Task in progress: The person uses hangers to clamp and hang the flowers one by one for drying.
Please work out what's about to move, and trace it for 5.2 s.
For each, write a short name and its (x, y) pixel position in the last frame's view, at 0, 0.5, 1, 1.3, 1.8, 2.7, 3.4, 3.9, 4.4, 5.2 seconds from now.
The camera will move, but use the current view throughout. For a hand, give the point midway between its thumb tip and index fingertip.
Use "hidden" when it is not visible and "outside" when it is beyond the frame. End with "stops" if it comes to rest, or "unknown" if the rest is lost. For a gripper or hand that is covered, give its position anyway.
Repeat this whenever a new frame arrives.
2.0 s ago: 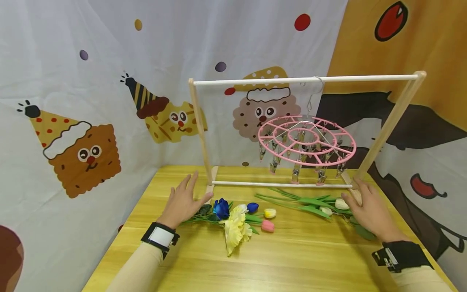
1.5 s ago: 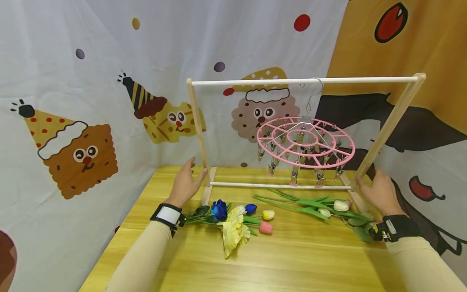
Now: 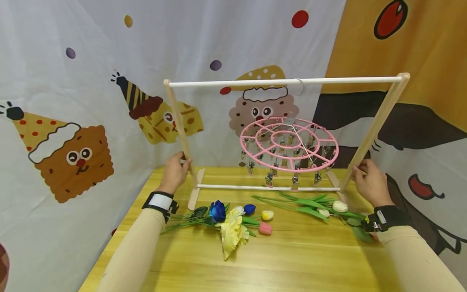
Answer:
wooden hanging rack with white rails: (285, 81) (277, 83) (272, 84) (271, 85) (268, 86) stops
round pink clip hanger: (289, 143) (284, 146) (280, 149) (277, 150) (277, 152) stops
left hand: (191, 159) (184, 161) (180, 164) (178, 164) (175, 166) (172, 169) (172, 177) (181, 201) (194, 221) (194, 213)
right hand: (361, 165) (357, 168) (355, 171) (354, 172) (353, 174) (352, 176) (351, 179) (351, 192) (338, 205) (312, 217)

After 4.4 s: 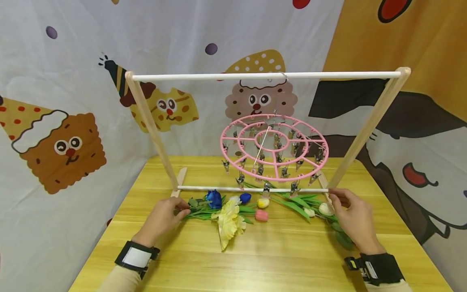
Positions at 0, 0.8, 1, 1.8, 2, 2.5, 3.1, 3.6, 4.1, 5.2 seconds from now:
blue rose: (207, 202) (207, 199) (209, 195) (235, 203) (244, 211) (247, 216) (253, 223) (255, 218) (259, 210) (252, 213)
left hand: (191, 212) (191, 204) (193, 200) (216, 204) (224, 208) (241, 214) (246, 204) (264, 209) (270, 212) (255, 186)
right hand: (334, 195) (309, 207) (303, 210) (267, 218) (254, 218) (249, 224) (257, 219) (263, 217) (282, 201) (285, 194)

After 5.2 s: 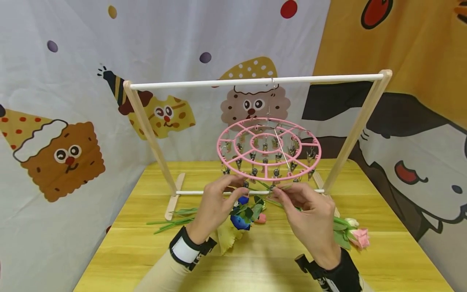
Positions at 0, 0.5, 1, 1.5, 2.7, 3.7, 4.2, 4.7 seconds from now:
blue rose: (247, 213) (246, 204) (244, 200) (244, 196) (244, 194) (235, 191) (229, 192) (219, 185)
left hand: (251, 186) (249, 185) (243, 182) (245, 183) (247, 181) (235, 175) (230, 171) (222, 166)
right hand: (279, 193) (276, 195) (275, 196) (274, 195) (272, 200) (279, 209) (280, 213) (281, 213)

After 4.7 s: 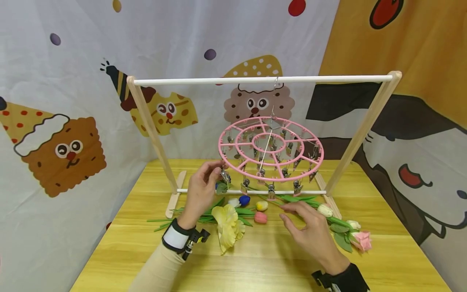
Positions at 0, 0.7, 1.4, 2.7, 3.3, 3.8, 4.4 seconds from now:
blue rose: (223, 185) (218, 182) (226, 179) (226, 174) stops
left hand: (225, 166) (222, 161) (223, 157) (222, 183) (237, 198) (243, 199) (242, 200)
right hand: (284, 214) (289, 212) (290, 209) (288, 209) (294, 206) (293, 207) (286, 208)

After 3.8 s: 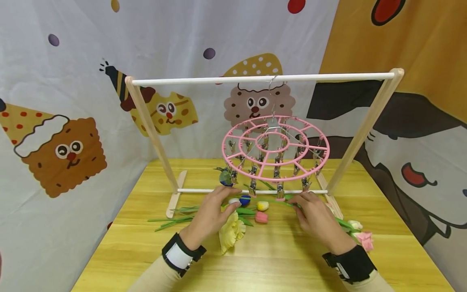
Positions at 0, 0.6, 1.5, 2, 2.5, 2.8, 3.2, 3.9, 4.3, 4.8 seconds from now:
white tulip: (291, 204) (288, 206) (268, 218) (265, 219) (268, 220) (270, 221) (270, 218) (270, 214) (263, 209) (263, 206)
left hand: (243, 199) (242, 200) (242, 194) (256, 193) (260, 194) (256, 196) (263, 195) (279, 190) (278, 190) (268, 187)
right hand: (294, 207) (286, 208) (279, 216) (261, 202) (265, 202) (273, 201) (284, 198) (293, 196) (294, 198) (295, 199)

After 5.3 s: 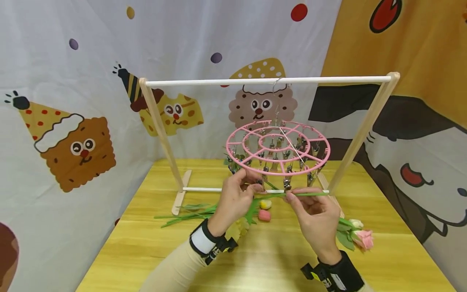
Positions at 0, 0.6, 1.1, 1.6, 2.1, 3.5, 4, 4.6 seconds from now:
white tulip: (263, 197) (265, 195) (268, 191) (269, 189) (266, 189) (265, 194) (253, 190) (240, 188)
left hand: (263, 183) (260, 183) (264, 180) (265, 179) (264, 177) (264, 183) (253, 177) (243, 171)
right hand: (294, 196) (294, 196) (295, 194) (291, 193) (285, 195) (284, 200) (288, 210) (298, 211)

